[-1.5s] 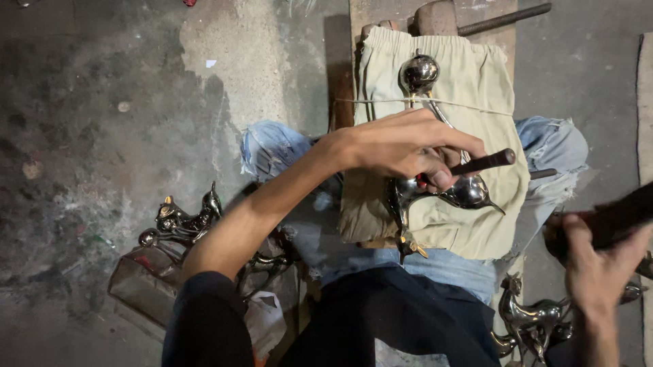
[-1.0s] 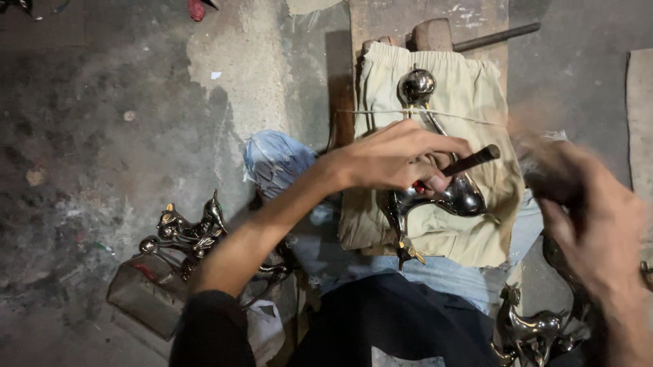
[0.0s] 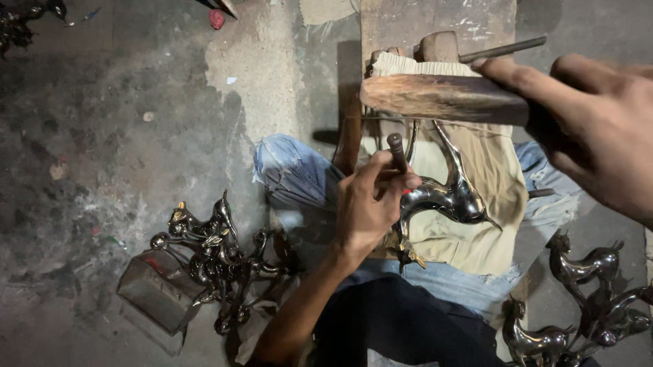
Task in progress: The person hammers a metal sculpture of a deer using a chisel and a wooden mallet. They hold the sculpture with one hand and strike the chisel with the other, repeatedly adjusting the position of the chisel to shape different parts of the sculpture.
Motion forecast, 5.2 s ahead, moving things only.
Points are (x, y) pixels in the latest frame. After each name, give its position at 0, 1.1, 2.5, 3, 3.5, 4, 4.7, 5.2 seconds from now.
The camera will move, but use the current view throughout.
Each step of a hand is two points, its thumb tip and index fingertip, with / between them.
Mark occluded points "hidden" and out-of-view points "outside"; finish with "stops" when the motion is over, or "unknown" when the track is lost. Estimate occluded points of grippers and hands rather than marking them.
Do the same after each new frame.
dark metal chisel with red tip: (400, 161) (449, 167) (457, 198) (461, 181) (439, 157) (422, 151) (396, 152) (379, 158)
flat wooden mallet stick: (459, 102) (558, 156) (541, 231) (536, 184) (515, 127) (473, 109) (422, 81) (403, 97)
left hand: (405, 173)/(403, 168) (422, 169)/(453, 158) (430, 180)/(468, 185) (419, 172)/(462, 178) (415, 158)/(437, 149) (412, 157)/(422, 143) (398, 159)/(404, 157) (392, 165)/(390, 162)
right hand: (528, 124)/(494, 61) (540, 203)/(567, 154) (518, 227)/(602, 201) (538, 224)/(579, 173) (540, 168)/(540, 103) (518, 141)/(499, 86) (460, 109)/(424, 53) (471, 91)/(419, 61)

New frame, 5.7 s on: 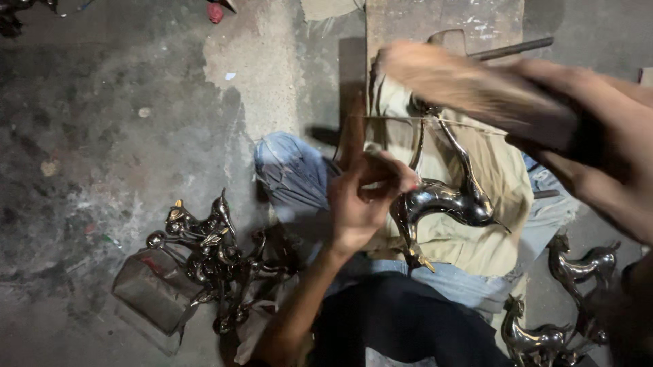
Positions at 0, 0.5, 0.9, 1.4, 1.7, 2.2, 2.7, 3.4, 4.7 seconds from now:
dark metal chisel with red tip: (386, 175) (458, 170) (472, 182) (479, 196) (482, 200) (492, 224) (482, 183) (440, 172) (475, 166)
flat wooden mallet stick: (485, 97) (576, 132) (619, 106) outside (555, 181) outside (629, 239) (561, 100) (568, 120)
left hand: (405, 181)/(401, 166) (440, 176)/(458, 159) (458, 189)/(471, 171) (465, 198)/(484, 181) (461, 202)/(484, 189) (460, 209)/(502, 215) (487, 193)/(504, 178) (464, 183)/(442, 176) (462, 171)/(478, 159)
right hand: (524, 149)/(509, 69) (574, 179)/(600, 135) (590, 174)/(613, 122) (584, 200)/(626, 141) (588, 233)/(592, 169) (595, 245)/outside (564, 251)/(599, 233) (570, 125)/(606, 92) (590, 144)/(572, 106)

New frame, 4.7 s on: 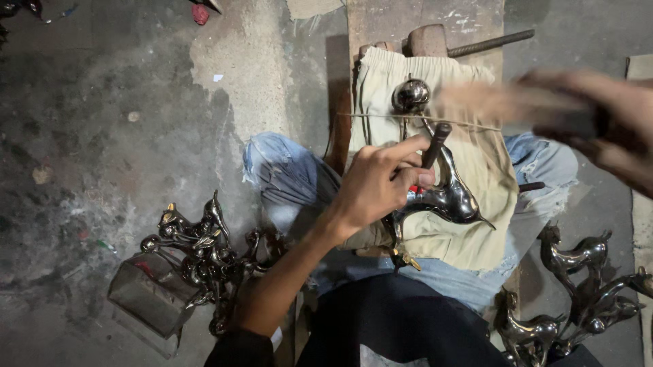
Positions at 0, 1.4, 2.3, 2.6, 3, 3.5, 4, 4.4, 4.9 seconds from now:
dark metal chisel with red tip: (430, 158) (467, 212) (465, 211) (460, 221) (462, 225) (458, 189) (428, 175) (395, 177) (403, 194)
flat wooden mallet stick: (520, 110) (533, 227) (559, 252) (566, 252) (531, 241) (563, 181) (488, 144) (534, 132) (502, 150)
left hand: (418, 163)/(432, 151) (443, 209)/(470, 209) (450, 226)/(472, 214) (444, 225)/(470, 226) (442, 218)/(465, 227) (438, 192)/(470, 178) (418, 183)/(430, 168) (408, 195)/(405, 182) (411, 201)/(408, 193)
right hand: (542, 132)/(523, 96) (508, 254)/(570, 221) (507, 260)/(563, 258) (517, 258)/(551, 247) (517, 255)/(555, 237) (540, 221)/(567, 176) (505, 176)/(506, 125) (516, 181)/(537, 155) (511, 192)/(520, 142)

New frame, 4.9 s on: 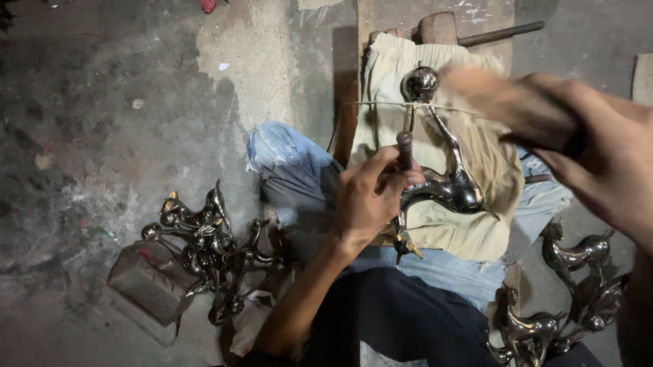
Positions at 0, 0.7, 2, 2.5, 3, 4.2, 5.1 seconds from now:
dark metal chisel with red tip: (405, 159) (416, 162) (454, 174) (460, 191) (456, 201) (423, 163) (368, 152)
flat wooden mallet stick: (515, 107) (495, 115) (598, 178) (588, 222) (510, 246) (485, 126) (577, 120)
left hand: (414, 167)/(410, 159) (418, 170)/(418, 166) (434, 174)/(460, 167) (428, 180)/(466, 180) (440, 190)/(466, 190) (410, 169)/(424, 161) (387, 157)/(388, 153)
right hand: (524, 153)/(536, 96) (523, 127)/(478, 78) (556, 214)/(593, 158) (529, 227)/(583, 201) (500, 244)/(526, 226) (529, 160)/(515, 106) (545, 169)/(554, 113)

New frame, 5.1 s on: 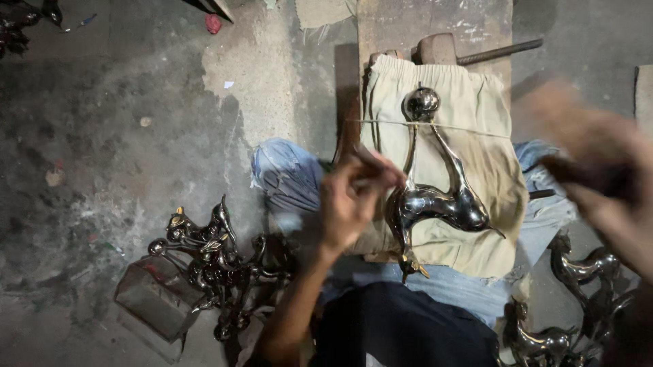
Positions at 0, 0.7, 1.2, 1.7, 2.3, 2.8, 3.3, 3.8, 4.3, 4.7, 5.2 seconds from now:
dark metal chisel with red tip: (375, 168) (475, 181) (477, 187) (470, 173) (454, 150) (439, 139) (428, 133) (416, 135) (403, 146) (359, 154) (388, 162)
flat wooden mallet stick: (576, 138) (644, 201) (593, 223) (579, 174) (536, 136) (565, 67) (549, 38) (471, 91) (443, 93) (532, 70) hidden
left hand: (394, 173)/(394, 169) (458, 193)/(493, 178) (459, 196)/(492, 197) (452, 183)/(480, 174) (441, 168)/(459, 143) (432, 157)/(444, 123) (425, 150)/(432, 124) (419, 148)/(418, 122) (407, 155)/(405, 142) (379, 157)/(376, 155) (403, 170)/(402, 152)
right hand: (547, 184)/(554, 131) (583, 214)/(604, 209) (564, 229)/(619, 192) (553, 218)/(590, 161) (528, 168)/(545, 104) (536, 146)/(531, 83) (530, 102)/(544, 44) (513, 100)/(484, 56) (482, 98)/(445, 53) (516, 126)/(543, 56) (581, 192)/(588, 174)

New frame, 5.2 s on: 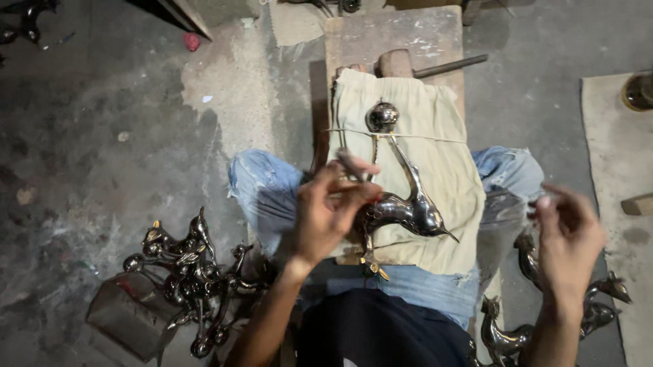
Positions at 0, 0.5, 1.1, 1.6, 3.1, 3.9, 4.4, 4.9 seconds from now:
dark metal chisel with red tip: (358, 175) (420, 194) (460, 181) (473, 196) (427, 174) (446, 178) (468, 207) (453, 173)
flat wooden mallet stick: hidden hidden hidden (603, 204) (502, 112) (543, 92) (541, 207) (543, 205)
left hand: (371, 183)/(371, 166) (415, 199)/(420, 163) (460, 208)/(471, 183) (455, 210)/(486, 188) (437, 193)/(428, 179) (441, 193)/(453, 169) (452, 208)/(485, 199) (447, 186)/(471, 176)
right hand: (536, 201)/(541, 184) (434, 192)/(429, 174) (447, 219)/(455, 193) (613, 201)/(601, 194) (530, 154)/(517, 102) (553, 157)/(532, 100) (553, 231)/(581, 173) (534, 223)/(555, 193)

